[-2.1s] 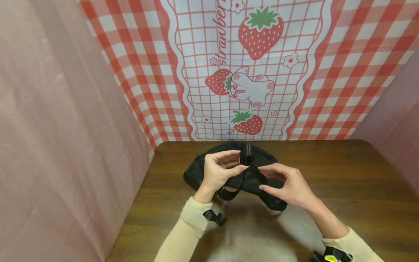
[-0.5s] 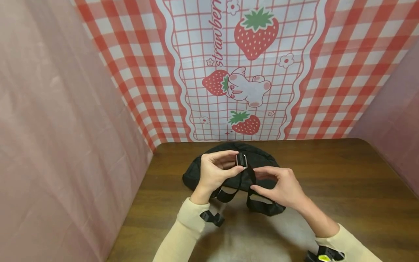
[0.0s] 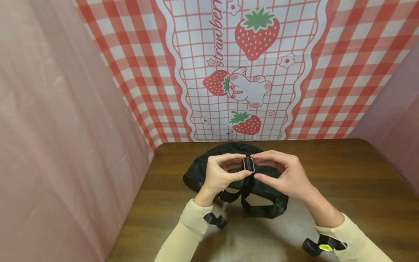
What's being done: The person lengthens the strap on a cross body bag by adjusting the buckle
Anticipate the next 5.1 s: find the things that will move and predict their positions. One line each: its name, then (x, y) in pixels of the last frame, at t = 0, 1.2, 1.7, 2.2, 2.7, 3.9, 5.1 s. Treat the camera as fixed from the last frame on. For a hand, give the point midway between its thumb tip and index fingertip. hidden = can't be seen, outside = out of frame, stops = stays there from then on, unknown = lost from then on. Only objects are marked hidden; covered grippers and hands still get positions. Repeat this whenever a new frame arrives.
left hand: (251, 164) (255, 166) (259, 169) (261, 169) (259, 167) stops
right hand: (258, 167) (260, 167) (261, 169) (263, 168) (264, 165) (261, 164) (261, 156)

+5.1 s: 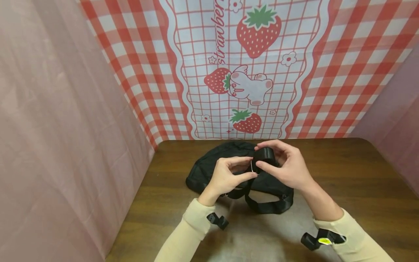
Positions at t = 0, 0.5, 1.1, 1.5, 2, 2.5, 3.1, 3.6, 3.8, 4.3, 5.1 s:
left hand: (257, 166) (252, 159) (241, 151) (242, 153) (237, 153) (236, 152) (244, 158) (240, 159) (241, 159) (248, 164) (249, 168)
right hand: (261, 154) (260, 155) (250, 172) (246, 171) (247, 173) (245, 168) (245, 169) (254, 169) stops

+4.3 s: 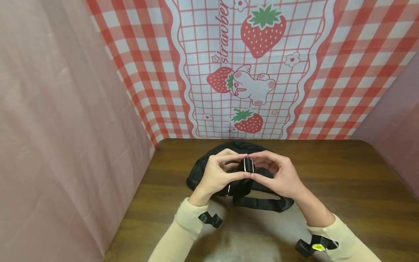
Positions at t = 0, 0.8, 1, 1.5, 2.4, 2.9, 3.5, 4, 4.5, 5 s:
left hand: (250, 164) (251, 167) (253, 168) (256, 169) (254, 166) (254, 165) (254, 166) (254, 165) (254, 165) (246, 156)
right hand: (254, 166) (255, 167) (256, 168) (261, 164) (256, 163) (257, 161) (259, 160) (261, 156) (258, 157) (246, 173)

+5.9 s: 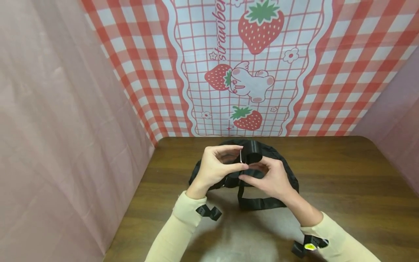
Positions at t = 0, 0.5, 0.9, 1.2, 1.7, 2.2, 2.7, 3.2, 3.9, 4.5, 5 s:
left hand: (247, 156) (244, 154) (247, 157) (247, 157) (246, 155) (244, 155) (243, 154) (243, 156) (239, 161) stops
right hand: (246, 169) (248, 172) (247, 167) (247, 167) (247, 170) (251, 170) (245, 169) (248, 169) (259, 171) (253, 168) (260, 167)

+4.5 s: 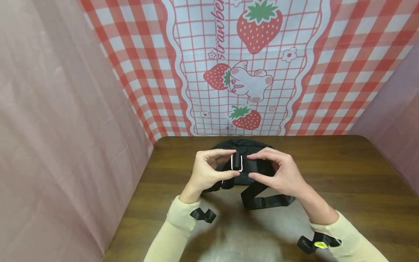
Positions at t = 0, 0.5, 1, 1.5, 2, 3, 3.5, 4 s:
left hand: (239, 162) (237, 160) (250, 164) (247, 177) (236, 171) (212, 181) (227, 222) (214, 188)
right hand: (252, 167) (259, 166) (253, 164) (266, 163) (277, 168) (330, 181) (325, 230) (310, 189)

